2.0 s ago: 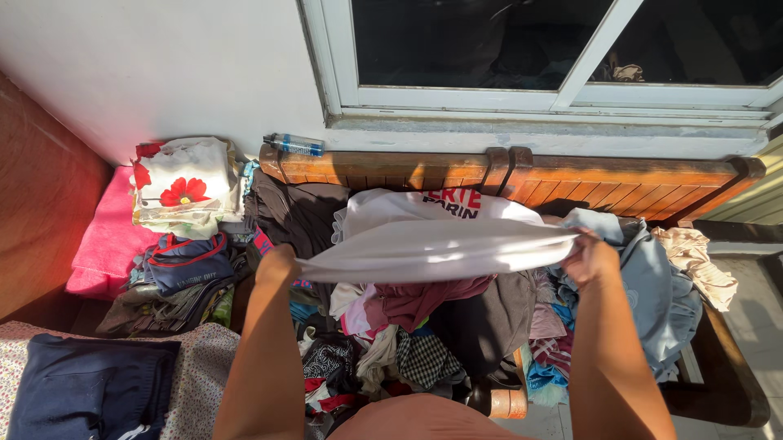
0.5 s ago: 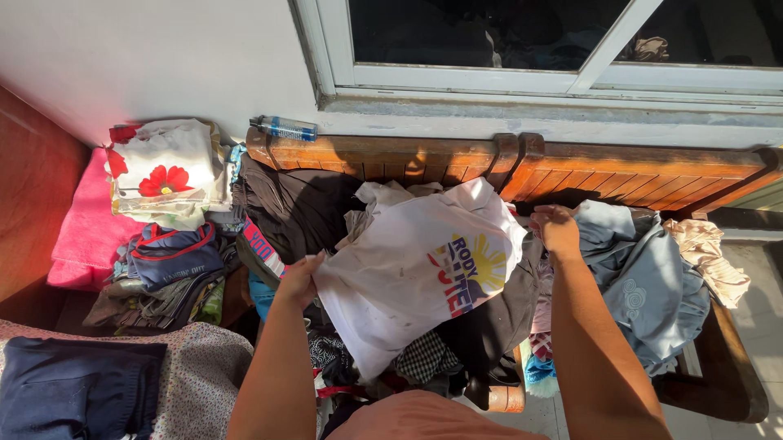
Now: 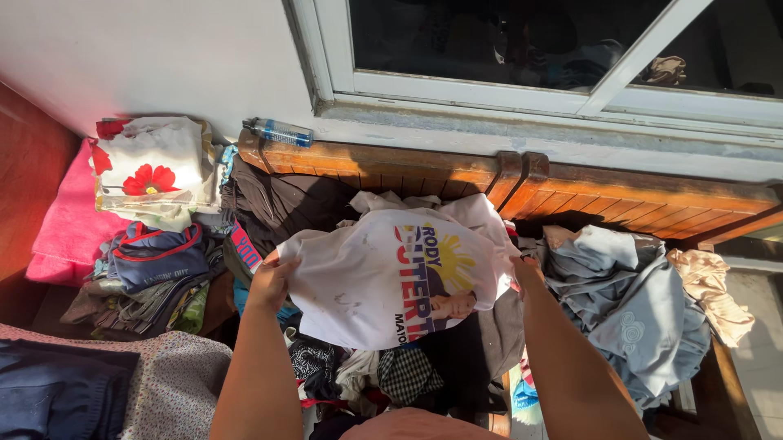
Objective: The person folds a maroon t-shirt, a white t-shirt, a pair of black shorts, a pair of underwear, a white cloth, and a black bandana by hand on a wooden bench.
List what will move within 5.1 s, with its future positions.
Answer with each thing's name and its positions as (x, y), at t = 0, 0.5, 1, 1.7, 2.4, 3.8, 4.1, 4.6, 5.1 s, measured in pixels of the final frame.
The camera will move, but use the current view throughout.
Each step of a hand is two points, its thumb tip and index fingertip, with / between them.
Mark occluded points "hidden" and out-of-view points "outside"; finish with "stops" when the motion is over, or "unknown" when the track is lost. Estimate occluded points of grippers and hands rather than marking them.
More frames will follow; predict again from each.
white printed t-shirt: (398, 275) (397, 267) (434, 202) (452, 219) (403, 264) (409, 251) (404, 252) (406, 258) (404, 263)
left hand: (297, 259)/(297, 248) (206, 232)/(210, 229) (148, 157)/(138, 144) (227, 218)/(227, 203) (256, 284)/(244, 274) (411, 248)/(419, 240) (355, 206)/(357, 201) (311, 192)/(316, 189) (265, 214)/(264, 207)
right hand: (512, 254)/(514, 256) (584, 195)/(575, 197) (753, 163)/(746, 141) (670, 265)/(652, 249) (549, 341)/(554, 342) (454, 294)/(468, 294) (514, 223)/(516, 221) (516, 218)/(519, 223) (568, 283)/(571, 276)

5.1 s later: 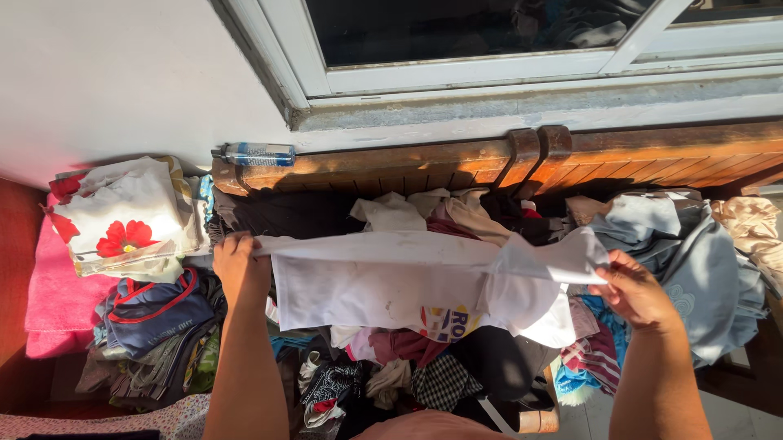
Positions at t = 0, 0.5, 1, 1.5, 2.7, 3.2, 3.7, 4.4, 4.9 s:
white printed t-shirt: (422, 281) (415, 291) (408, 295) (405, 293) (449, 283) (453, 289) (464, 304) (465, 344) outside
left hand: (260, 253)/(258, 246) (297, 285)/(288, 270) (270, 265)/(264, 273) (292, 293)/(286, 279) (372, 253)/(381, 237) (420, 288)/(420, 258) (421, 288)/(409, 269) outside outside
right hand: (602, 271)/(604, 263) (550, 289)/(550, 282) (396, 315)/(396, 304) (385, 327)/(378, 309) (423, 309)/(434, 277) (505, 284)/(472, 281) (509, 317)/(514, 301) (521, 324)/(476, 310) outside/(292, 424)

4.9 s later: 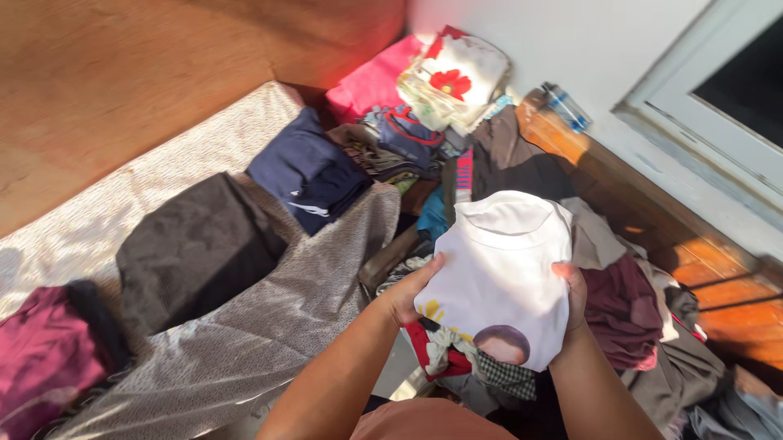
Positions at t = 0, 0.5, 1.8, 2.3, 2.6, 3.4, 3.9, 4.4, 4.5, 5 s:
white printed t-shirt: (499, 279) (248, 282) (3, 352) (3, 352) hidden hidden hidden hidden hidden hidden
black shorts: (514, 161) (514, 161) (514, 161) (514, 161) (514, 161) (493, 177) (484, 176) (571, 203) (611, 190) (570, 314)
maroon garment: (621, 312) (621, 312) (621, 312) (621, 312) (621, 312) (606, 292) (570, 259) (563, 344) stops
left hand: (442, 254)/(470, 263) (202, 306)/(195, 264) (34, 334)/(6, 323) (324, 255)/(328, 241) (450, 272)/(453, 262) (477, 225)/(474, 210) (509, 199)/(505, 197) (526, 193)/(522, 152) (541, 196)/(539, 155) (557, 218)/(549, 192)
right hand: (556, 262)/(517, 229) (279, 240)/(264, 243) (147, 285)/(142, 270) (407, 253)/(406, 248) (543, 305)/(542, 306) (656, 323)/(677, 321) (573, 262)/(583, 257) (651, 154)/(678, 119) (716, 131)/(764, 81) (726, 386)/(758, 362)

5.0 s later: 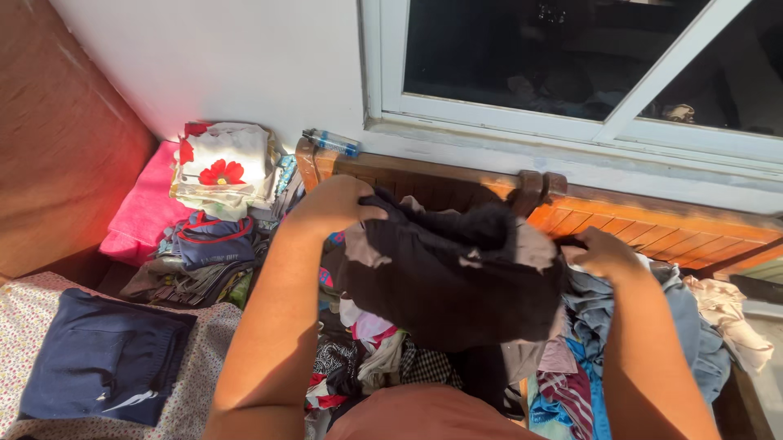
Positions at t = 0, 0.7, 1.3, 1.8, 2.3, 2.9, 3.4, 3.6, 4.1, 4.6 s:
black shorts: (453, 271) (477, 269) (491, 219) (537, 197) (481, 255) (502, 259) (505, 256) (487, 240) (539, 236) (560, 160)
left hand: (386, 218)/(368, 202) (397, 162)/(365, 141) (401, 157)/(388, 138) (388, 224)/(378, 190) (413, 293)/(421, 288) (488, 243)/(514, 239) (493, 245)/(514, 239) (478, 208)/(495, 186) (517, 158)/(511, 117) (499, 93)/(507, 39)
right hand: (557, 248)/(559, 220) (634, 240)/(670, 227) (623, 203)/(650, 163) (661, 258)/(686, 237) (567, 285)/(594, 287) (536, 258)/(536, 233) (515, 299)/(508, 287) (558, 272)/(551, 260) (626, 209)/(648, 163) (662, 123)/(683, 87)

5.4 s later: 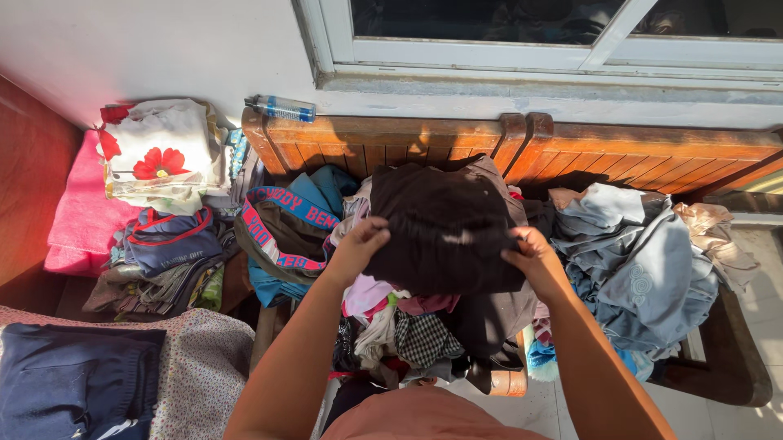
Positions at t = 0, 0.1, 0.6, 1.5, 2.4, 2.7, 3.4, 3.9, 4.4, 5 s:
black shorts: (443, 226) (444, 221) (440, 237) (445, 266) (430, 252) (432, 258) (391, 242) outside outside outside
left hand: (390, 246)/(387, 229) (394, 232)/(379, 211) (391, 282)/(393, 255) (377, 249)/(371, 240) (401, 252)/(393, 224) (378, 260)/(355, 254) (317, 282)/(320, 269) outside outside outside
right hand: (504, 258)/(509, 240) (501, 248)/(511, 227) (481, 274)/(485, 256) (529, 247)/(524, 240) (466, 248)/(484, 222) (481, 253)/(499, 256) (450, 214)/(439, 210) (125, 402)/(85, 387) outside (121, 422)/(107, 415)

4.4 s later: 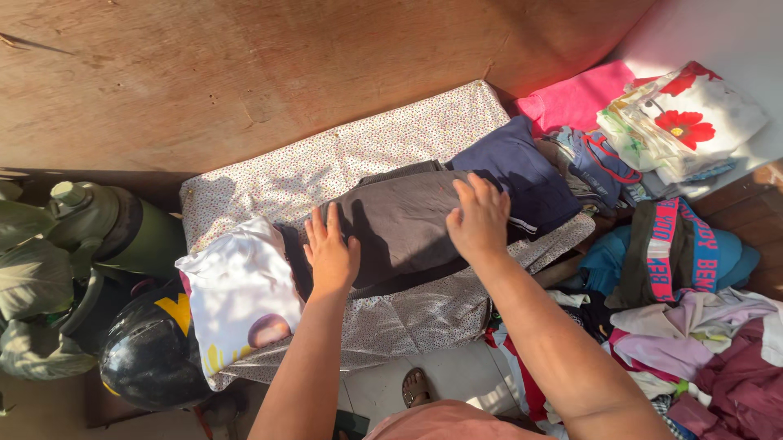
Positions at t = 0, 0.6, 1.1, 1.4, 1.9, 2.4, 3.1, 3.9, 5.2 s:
black shorts: (410, 226) (383, 218) stops
olive underwear with pink and blue waistband: (661, 251) (661, 251) (636, 255) (655, 256) (672, 327) (689, 421) outside outside outside
left hand: (354, 240)/(332, 209) (455, 222)/(456, 200) (580, 312)/(579, 303) (623, 302)/(611, 292) (688, 359)/(690, 357) (746, 392)/(764, 371) outside outside outside
right hand: (453, 214)/(458, 186) (530, 238)/(537, 228) (603, 294)/(607, 284) (617, 341)/(623, 331) (733, 402)/(766, 386) outside outside outside outside

